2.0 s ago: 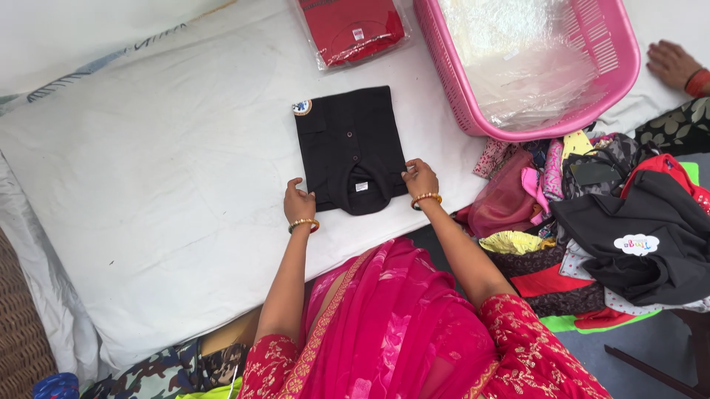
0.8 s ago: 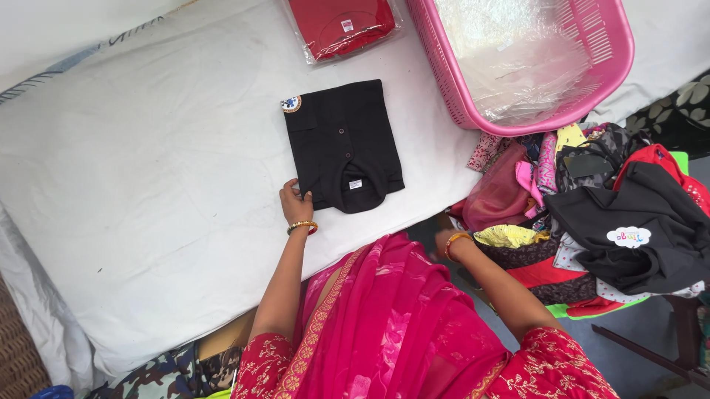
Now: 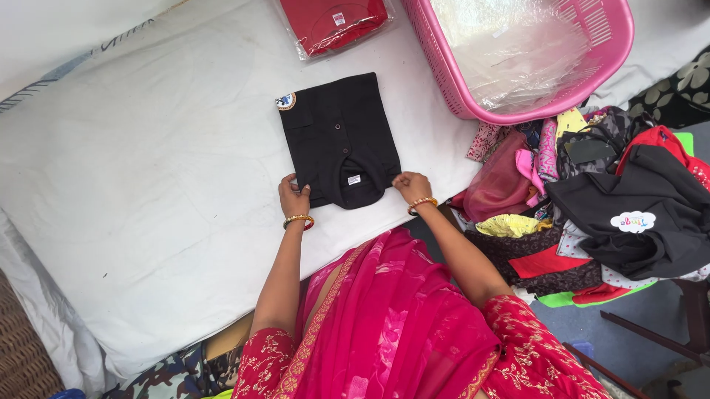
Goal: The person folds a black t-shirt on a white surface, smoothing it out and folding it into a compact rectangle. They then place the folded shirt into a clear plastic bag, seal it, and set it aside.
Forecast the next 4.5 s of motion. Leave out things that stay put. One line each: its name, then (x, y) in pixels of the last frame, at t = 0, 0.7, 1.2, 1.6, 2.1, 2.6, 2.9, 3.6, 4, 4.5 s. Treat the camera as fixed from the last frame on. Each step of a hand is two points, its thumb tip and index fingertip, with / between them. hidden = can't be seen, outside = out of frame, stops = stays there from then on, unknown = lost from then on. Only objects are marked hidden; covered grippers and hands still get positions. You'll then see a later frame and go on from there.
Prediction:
black collared t-shirt: (339, 140) (347, 140) (338, 129) (336, 130) (340, 132) (328, 119) (325, 116) (337, 124) (348, 122) (349, 102)
left hand: (308, 187)/(294, 175) (314, 182)/(299, 176) (307, 180)/(298, 175) (309, 177)/(305, 181) (298, 141)/(289, 138) (272, 90)/(257, 77) (266, 87)/(254, 75) (316, 161)/(302, 161) (333, 149)/(318, 139) (353, 134)/(352, 114)
right hand: (394, 185)/(398, 185) (433, 230)/(431, 230) (392, 160)/(398, 151) (385, 160)/(394, 162) (382, 126)/(389, 113) (358, 64)/(368, 71) (356, 60)/(367, 70) (381, 143)/(392, 146) (382, 132)/(381, 125) (350, 134)/(364, 105)

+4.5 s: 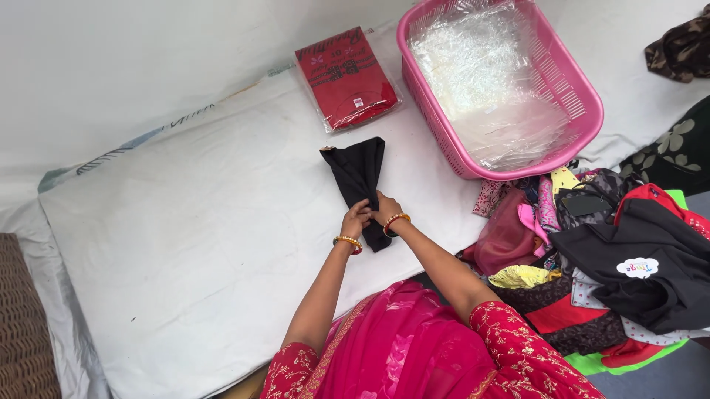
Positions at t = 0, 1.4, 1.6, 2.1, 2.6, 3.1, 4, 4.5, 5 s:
crinkled clear plastic bag: hidden (460, 49) (413, 27) (291, 198) (266, 226) (183, 283) stops
left hand: (365, 215)/(366, 198) (314, 241)/(321, 241) (308, 243)/(307, 241) (296, 240)/(288, 235) (250, 256)/(231, 254) (314, 195)/(307, 186) (341, 176)/(332, 158) (362, 190)/(350, 167) (322, 216)/(308, 194)
right hand: (363, 214)/(376, 190) (451, 102)/(453, 82) (424, 107)/(412, 90) (322, 250)/(307, 241) (406, 198)/(411, 179) (391, 194)/(396, 165) (379, 110)/(379, 91) (438, 90)/(442, 71) (462, 78)/(464, 78)

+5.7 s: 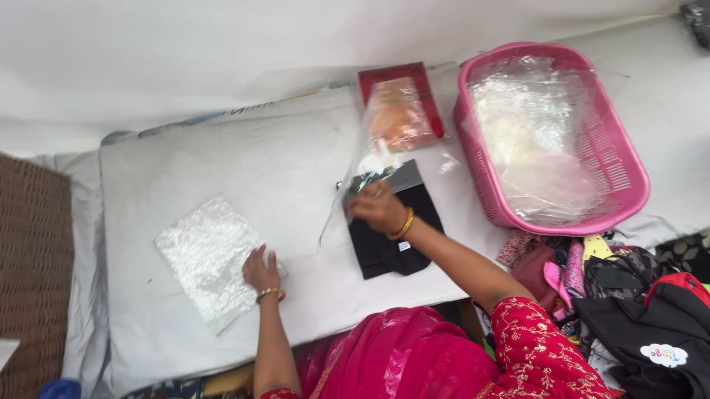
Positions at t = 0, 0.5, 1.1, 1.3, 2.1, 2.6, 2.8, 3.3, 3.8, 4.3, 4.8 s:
black collared t-shirt: (392, 222) (392, 222) (390, 215) (388, 217) (384, 214) (381, 216) (377, 222) (381, 231) (393, 244) (412, 247) (416, 238)
clear plastic bag with small label: (383, 150) (310, 212) (284, 213) (284, 213) (284, 213) (270, 217) (270, 215) (261, 212) (278, 202) (224, 214) (214, 233)
left hand: (274, 251)/(265, 243) (261, 241)/(263, 238) (284, 251)/(269, 237) (344, 246)/(340, 232) (404, 246)/(386, 220) (286, 287)/(296, 257) (288, 267)/(292, 254) (321, 260)/(316, 243) (335, 257)/(327, 228) (263, 260)/(258, 254) (406, 155)/(414, 139)
right hand: (363, 206)/(355, 210) (364, 231)/(357, 234) (424, 218)/(438, 198) (417, 215)/(430, 202) (376, 227)/(390, 200) (394, 226)/(390, 205) (393, 231)/(388, 209) (398, 243)/(391, 221) (410, 253)/(403, 231) (428, 257)/(422, 235) (431, 255)/(424, 233)

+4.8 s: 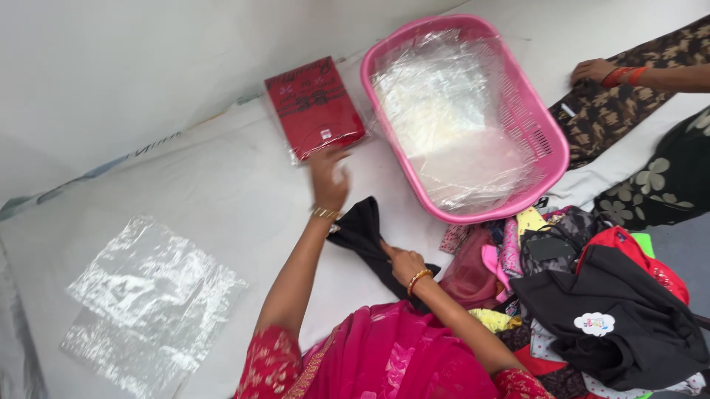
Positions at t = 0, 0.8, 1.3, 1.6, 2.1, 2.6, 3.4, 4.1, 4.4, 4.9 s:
black collared t-shirt: (375, 246) (379, 267) (361, 276) (347, 289) (344, 284) (343, 275) (326, 240) (320, 234) (323, 235) (317, 227)
clear plastic bag: hidden (433, 114) (290, 135) (255, 237) (268, 233) (271, 241) (309, 229) (306, 225) (308, 226) (303, 217)
left hand: (340, 171)/(342, 154) (414, 135)/(424, 135) (267, 177)/(268, 157) (271, 224)/(265, 220) (292, 243)/(295, 239) (317, 243)/(321, 235) (356, 261)/(361, 250) (313, 277)/(302, 272) (311, 275)/(306, 271) (318, 268)/(305, 262)
right hand: (393, 260)/(381, 239) (391, 270)/(375, 247) (384, 282)/(363, 263) (378, 292)/(351, 280) (373, 284)/(347, 274) (359, 278)/(335, 265) (345, 249)/(338, 237) (321, 276)/(319, 239) (329, 297)/(316, 270) (326, 238)/(319, 217)

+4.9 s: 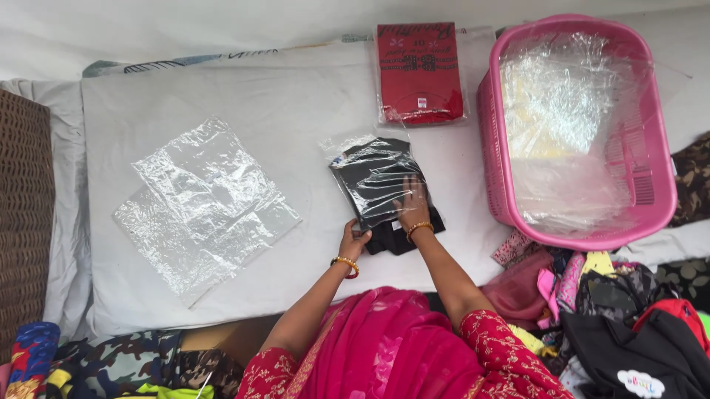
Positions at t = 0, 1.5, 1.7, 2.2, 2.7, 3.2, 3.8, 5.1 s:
black collared t-shirt: (385, 192) (382, 200) (381, 201) (384, 201) (386, 204) (385, 198) (396, 213) (424, 202)
clear plastic bag: (375, 177) (369, 188) (369, 189) (373, 186) (375, 183) (382, 185) (366, 178) (197, 222)
left hand: (371, 231)/(358, 220) (361, 246)/(347, 221) (362, 248)/(349, 224) (361, 223)/(357, 221) (366, 231)/(359, 223) (365, 210)/(370, 210) (332, 154)/(334, 151) (297, 197)/(291, 175)
right hand: (391, 206)/(393, 183) (377, 187)/(384, 163) (377, 193)/(387, 168) (402, 229)/(407, 212) (409, 218)/(426, 204) (387, 242)/(408, 211) (417, 247)/(420, 225) (569, 91)/(588, 72)

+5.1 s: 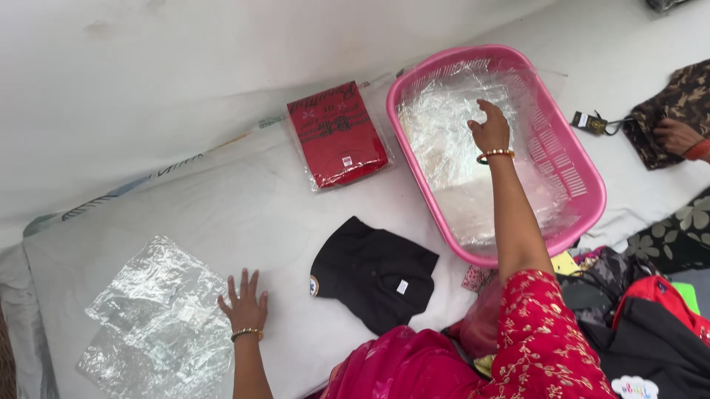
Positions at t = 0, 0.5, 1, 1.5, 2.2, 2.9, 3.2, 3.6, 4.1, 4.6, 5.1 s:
black collared t-shirt: (375, 274) (375, 274) (375, 274) (375, 274) (376, 264) (379, 276) (358, 265) (334, 265) (329, 266) stops
large clear plastic bag: hidden (464, 105) (402, 48) (283, 217) (235, 265) stops
left hand: (258, 291)/(246, 272) (260, 299)/(243, 286) (270, 314)/(244, 295) (266, 278)/(270, 271) (316, 301)/(298, 291) (371, 303)/(368, 297) (324, 287)/(317, 269) (316, 310)/(312, 301) (320, 311)/(305, 305) (313, 312)/(317, 318) (316, 309)/(313, 316)
right hand: (469, 120)/(477, 101) (464, 79)/(479, 56) (361, 92)/(361, 96) (293, 293)/(294, 293) (399, 239)/(402, 222) (401, 270)/(393, 257) (384, 256)/(372, 221) (376, 264)/(377, 243) (374, 265)/(377, 253) (376, 260)/(386, 270) (374, 263)/(386, 272)

